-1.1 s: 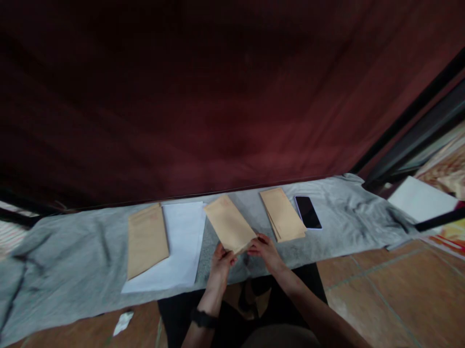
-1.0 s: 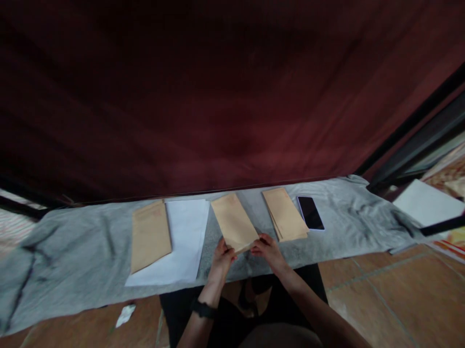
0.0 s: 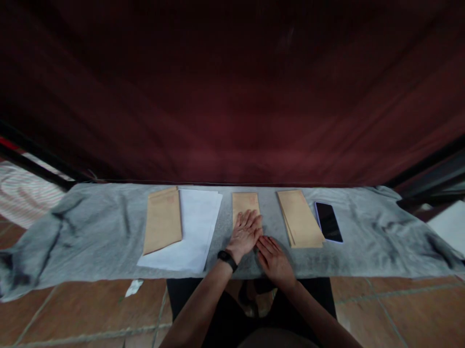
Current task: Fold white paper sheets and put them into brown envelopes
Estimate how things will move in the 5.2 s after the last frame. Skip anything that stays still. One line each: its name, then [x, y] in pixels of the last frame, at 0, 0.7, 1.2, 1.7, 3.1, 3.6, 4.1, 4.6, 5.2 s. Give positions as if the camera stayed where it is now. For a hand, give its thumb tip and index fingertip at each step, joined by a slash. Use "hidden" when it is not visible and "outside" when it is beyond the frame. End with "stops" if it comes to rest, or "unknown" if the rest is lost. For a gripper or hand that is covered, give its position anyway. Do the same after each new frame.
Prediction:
brown envelope: [246, 215] [247, 220] [247, 218] [247, 217] [259, 211] [254, 224] [255, 228] [256, 231] [252, 225]
left hand: [259, 231]/[262, 219] [257, 219]/[257, 206] [249, 250]/[252, 235] [241, 243]/[246, 240] [255, 230]/[251, 219] [261, 239]/[262, 225] [257, 221]/[257, 208] [256, 218]/[254, 204] [263, 262]/[269, 245]
right hand: [260, 255]/[253, 242] [261, 254]/[252, 244] [260, 250]/[253, 246] [259, 248]/[252, 243] [271, 238]/[268, 241] [271, 248]/[267, 256] [263, 262]/[261, 244] [265, 261]/[259, 246] [276, 251]/[272, 237]

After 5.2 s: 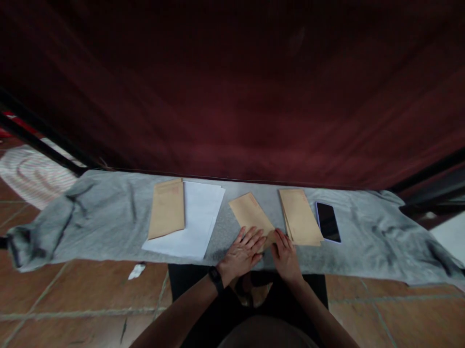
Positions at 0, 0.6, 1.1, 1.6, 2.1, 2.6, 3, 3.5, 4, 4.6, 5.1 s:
brown envelope: [252, 219] [255, 220] [258, 217] [293, 201] [303, 212] [301, 215] stops
white paper sheet: [192, 219] [192, 219] [192, 219] [192, 219] [192, 219] [192, 219] [192, 219] [190, 219] [190, 219] [217, 224] [252, 224]
left hand: [261, 255]/[268, 239] [262, 258]/[267, 241] [260, 258]/[267, 240] [253, 248]/[257, 231] [251, 248]/[258, 233] [251, 248]/[256, 234] [250, 246]/[253, 231] [208, 233]/[194, 225] [206, 234]/[198, 228] [234, 250]/[238, 238] [246, 244]/[243, 229]
right hand: [274, 246]/[271, 232] [275, 241]/[276, 237] [271, 242]/[273, 243] [303, 226]/[305, 230] [311, 231]/[316, 237] [308, 233]/[308, 239] [307, 237]/[300, 246] [260, 239]/[258, 243] [249, 240]/[245, 243] [254, 231]/[248, 234] [266, 226]/[262, 224]

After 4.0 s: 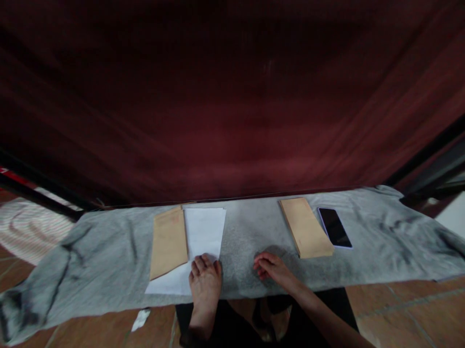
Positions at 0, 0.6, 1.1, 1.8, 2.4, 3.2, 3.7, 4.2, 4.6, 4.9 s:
white paper sheet: [194, 249] [222, 251] [257, 244] [256, 244] [256, 246] [256, 248] [257, 253] [258, 258] [257, 255] [255, 244]
left hand: [212, 263]/[203, 257] [245, 275]/[247, 261] [255, 267]/[250, 251] [263, 250]/[263, 234] [250, 255]/[244, 237] [247, 289]/[259, 272] [235, 298]/[252, 281] [226, 292]/[237, 284] [227, 280]/[237, 274] [232, 256]/[232, 257]
right hand: [259, 261]/[255, 265] [261, 251]/[256, 255] [273, 242]/[269, 241] [265, 264]/[260, 249] [273, 272]/[271, 251] [277, 282]/[272, 261] [296, 290]/[275, 275] [288, 289]/[277, 281] [287, 275]/[279, 270] [282, 250]/[278, 251]

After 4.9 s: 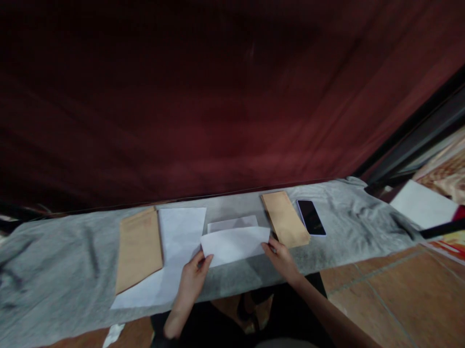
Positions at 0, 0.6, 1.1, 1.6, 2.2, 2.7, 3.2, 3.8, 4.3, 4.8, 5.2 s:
white paper sheet: [235, 243] [234, 240] [234, 240] [234, 240] [235, 240] [235, 240] [234, 240] [234, 243] [225, 243] [231, 250] [232, 248]
left hand: [211, 257]/[212, 258] [211, 250]/[207, 238] [211, 251]/[211, 241] [246, 240]/[241, 225] [228, 246]/[215, 233] [226, 248]/[213, 236] [219, 253]/[211, 240] [215, 254]/[213, 255] [235, 269]/[229, 269] [245, 255]/[243, 242] [229, 262]/[222, 245]
right hand: [263, 245]/[259, 246] [260, 242]/[259, 226] [240, 246]/[237, 232] [245, 249]/[239, 233] [253, 247]/[256, 230] [238, 253]/[237, 237] [252, 252]/[254, 234] [253, 251]/[252, 234] [244, 267]/[229, 255] [253, 273]/[237, 260] [252, 273]/[237, 261]

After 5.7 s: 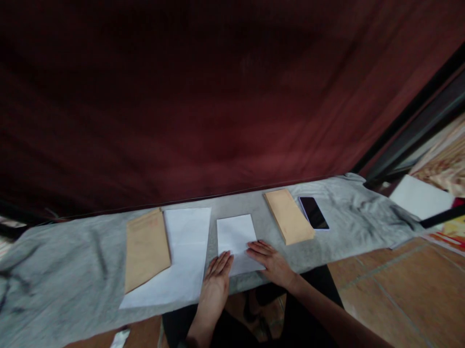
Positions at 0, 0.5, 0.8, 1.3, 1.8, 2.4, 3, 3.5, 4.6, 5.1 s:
left hand: [223, 275]/[234, 257] [222, 276]/[238, 259] [218, 271]/[224, 258] [226, 253]/[224, 248] [228, 256]/[227, 253] [246, 238]/[238, 226] [236, 241]/[228, 228] [238, 259]/[223, 244] [225, 234]/[226, 224] [243, 241]/[238, 227]
right hand: [261, 267]/[245, 254] [244, 245]/[234, 238] [253, 224]/[247, 222] [266, 232]/[261, 219] [241, 243]/[239, 230] [247, 241]/[241, 227] [240, 234]/[238, 222] [251, 233]/[253, 218] [254, 252]/[252, 236] [246, 236]/[241, 225]

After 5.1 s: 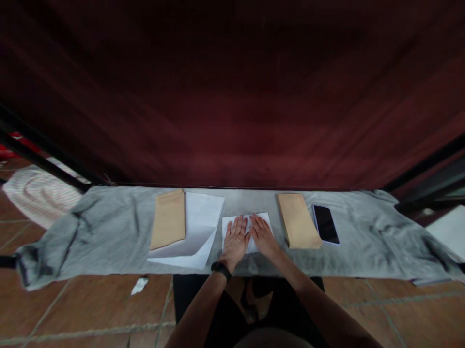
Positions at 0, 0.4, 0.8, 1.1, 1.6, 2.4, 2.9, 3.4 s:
white paper sheet: [247, 233] [247, 233] [250, 235] [250, 227] [255, 222] [248, 234] stops
left hand: [249, 233]/[246, 220] [242, 238]/[237, 223] [241, 240]/[239, 225] [240, 237]/[236, 221] [244, 231]/[242, 224] [245, 266]/[246, 246] [226, 259]/[239, 249] [229, 256]/[236, 248]
right hand: [252, 230]/[249, 219] [255, 224]/[252, 216] [259, 218]/[256, 217] [266, 210]/[264, 212] [255, 248]/[247, 245] [261, 264]/[250, 259] [272, 256]/[260, 248] [268, 250]/[260, 244]

